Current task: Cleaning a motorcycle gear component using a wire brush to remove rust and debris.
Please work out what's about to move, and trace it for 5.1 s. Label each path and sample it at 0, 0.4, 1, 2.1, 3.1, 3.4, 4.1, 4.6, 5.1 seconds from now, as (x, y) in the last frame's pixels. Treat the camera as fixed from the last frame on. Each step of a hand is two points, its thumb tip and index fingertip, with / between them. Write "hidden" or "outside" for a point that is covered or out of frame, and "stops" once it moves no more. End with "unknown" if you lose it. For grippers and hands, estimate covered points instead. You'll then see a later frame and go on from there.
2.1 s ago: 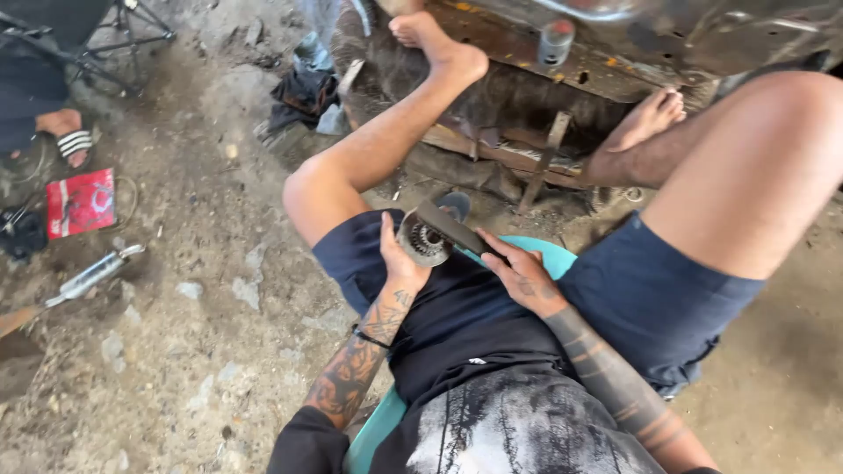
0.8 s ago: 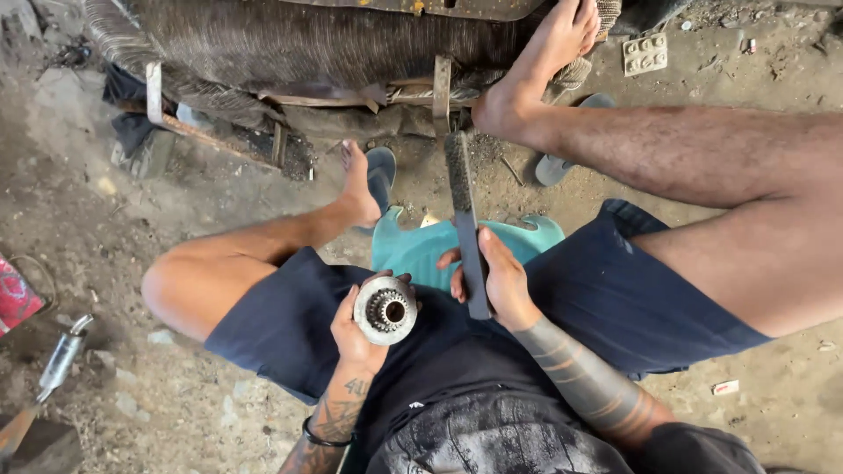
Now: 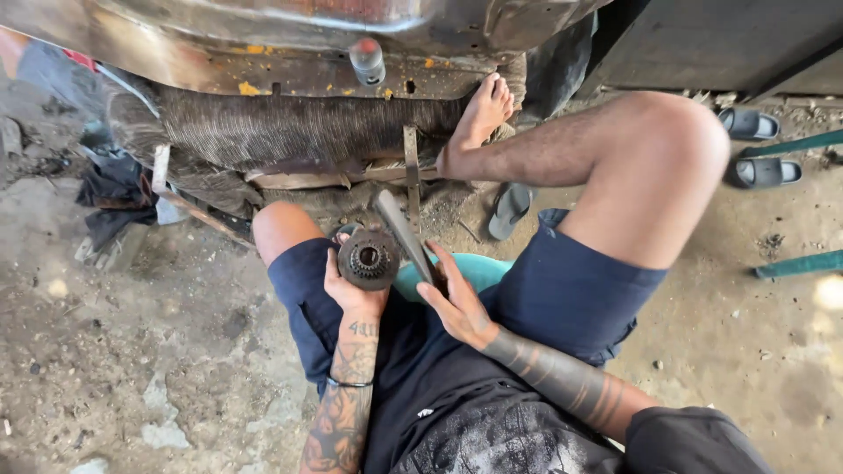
dark gray wire brush: (412, 246) (402, 255) (406, 266) (421, 247) (425, 243) (428, 241) (419, 254) (426, 240) (425, 240)
left hand: (330, 249)/(341, 233) (322, 248)/(345, 225) (333, 233)/(357, 215) (337, 237)/(358, 224) (336, 240)/(364, 225) (336, 239)/(360, 227) (336, 236)/(375, 225) (334, 243)/(362, 228) (333, 242)/(366, 226)
right hand: (422, 284)/(430, 236) (417, 288)/(414, 253) (432, 298)/(415, 261) (433, 275)/(429, 243) (437, 267)/(433, 234) (439, 264)/(436, 233) (433, 272)/(427, 243) (438, 259)/(435, 231) (437, 259)/(438, 228)

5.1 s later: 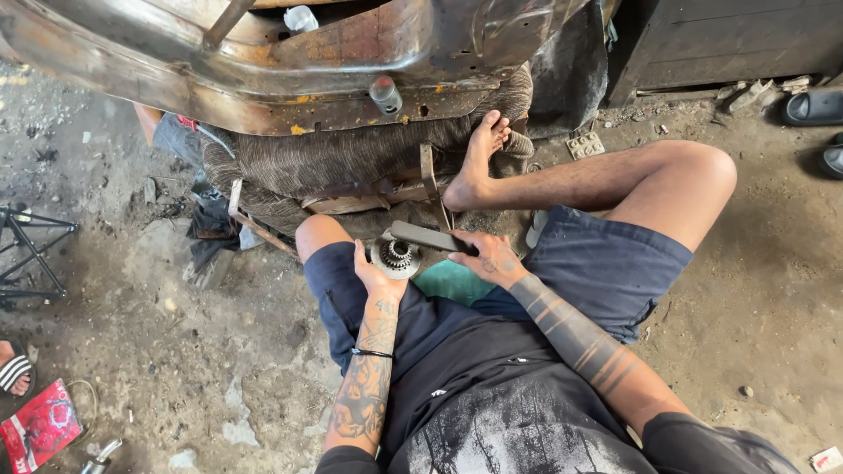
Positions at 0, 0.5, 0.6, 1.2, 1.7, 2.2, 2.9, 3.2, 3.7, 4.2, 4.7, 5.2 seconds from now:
round metal gear: (395, 254) (397, 255) (396, 256) (322, 323) (198, 454) (320, 367) (389, 343) (387, 345) (382, 355) (389, 329) (385, 307) (382, 308)
dark gray wire brush: (439, 240) (435, 245) (434, 243) (389, 267) (311, 327) (322, 331) (399, 324) (400, 327) (377, 339) (401, 297) (406, 282) (415, 284)
left hand: (357, 243)/(388, 231) (359, 241)/(394, 229) (359, 242)/(394, 230) (272, 310)/(309, 282) outside/(157, 421) (252, 359)/(309, 328) (354, 344)/(375, 331) (359, 338)/(371, 316) (348, 339)/(370, 312) (357, 323)/(377, 302) (352, 297)/(375, 276) (345, 298)/(369, 271)
right hand: (450, 257)/(451, 229) (445, 261)/(445, 236) (447, 262)/(448, 235) (393, 283)/(388, 255) (326, 338)/(300, 318) (338, 354)/(322, 306) (410, 340)/(398, 315) (406, 338)/(391, 317) (387, 350)/(371, 332) (407, 309)/(398, 288) (419, 289)/(403, 266) (424, 294)/(404, 270)

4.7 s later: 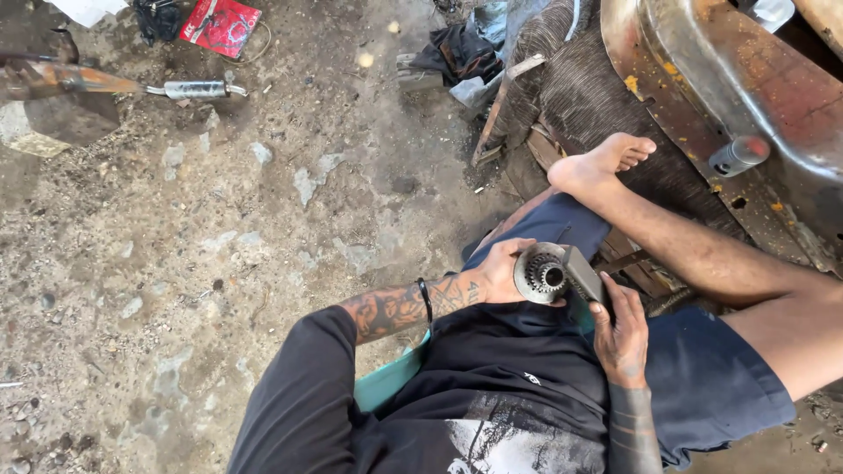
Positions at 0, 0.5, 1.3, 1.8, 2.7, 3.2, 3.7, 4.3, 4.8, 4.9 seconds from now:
dark gray wire brush: (593, 286) (601, 298) (595, 296) (610, 292) (603, 289) (597, 293) (602, 284) (599, 294) stops
right hand: (596, 303)/(606, 274) (596, 312)/(610, 281) (582, 305)/(592, 272) (598, 300)/(610, 272) (593, 297)/(605, 269) (584, 300)/(598, 273) (593, 294)/(606, 268) (589, 298)/(592, 276) stops

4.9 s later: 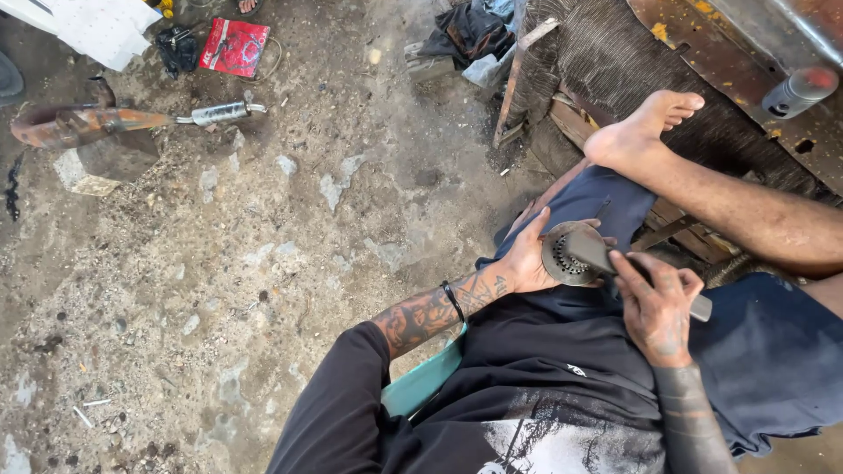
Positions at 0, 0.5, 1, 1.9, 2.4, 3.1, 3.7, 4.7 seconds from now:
right hand: (620, 276)/(614, 255) (630, 274)/(628, 251) (621, 275)/(619, 252) (617, 279)/(612, 258) (630, 271)/(629, 248) (625, 278)/(626, 253) (633, 274)/(634, 249) (622, 279)/(624, 255)

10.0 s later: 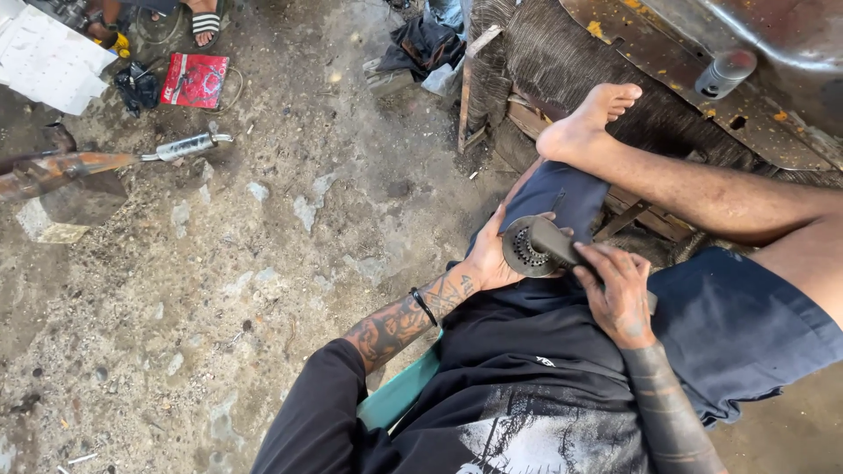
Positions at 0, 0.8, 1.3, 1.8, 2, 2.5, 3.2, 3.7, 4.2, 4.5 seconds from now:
round metal gear: (533, 246) (531, 247) (534, 250) (531, 250) (514, 250) (522, 249) (513, 294) (542, 173) (549, 161) (552, 139)
dark gray wire brush: (585, 261) (579, 268) (579, 257) (566, 265) (559, 272) (557, 283) (603, 276) (622, 274) (615, 259) (598, 267)
left hand: (500, 205)/(554, 212) (501, 203)/(556, 212) (501, 206)/(553, 219) (498, 210)/(547, 219) (485, 210)/(529, 217) (495, 212)/(540, 216) (495, 244)/(552, 261) (503, 128)/(573, 120) (519, 121)/(569, 109) (518, 101)/(573, 83)
right hand: (574, 269)/(579, 245) (567, 276)/(572, 252) (581, 270)/(585, 244) (565, 277)/(571, 251) (566, 290)/(569, 260) (556, 297)/(570, 263) (596, 288)/(616, 258) (627, 290)/(617, 267) (620, 276)/(610, 252) (605, 278)/(601, 251)

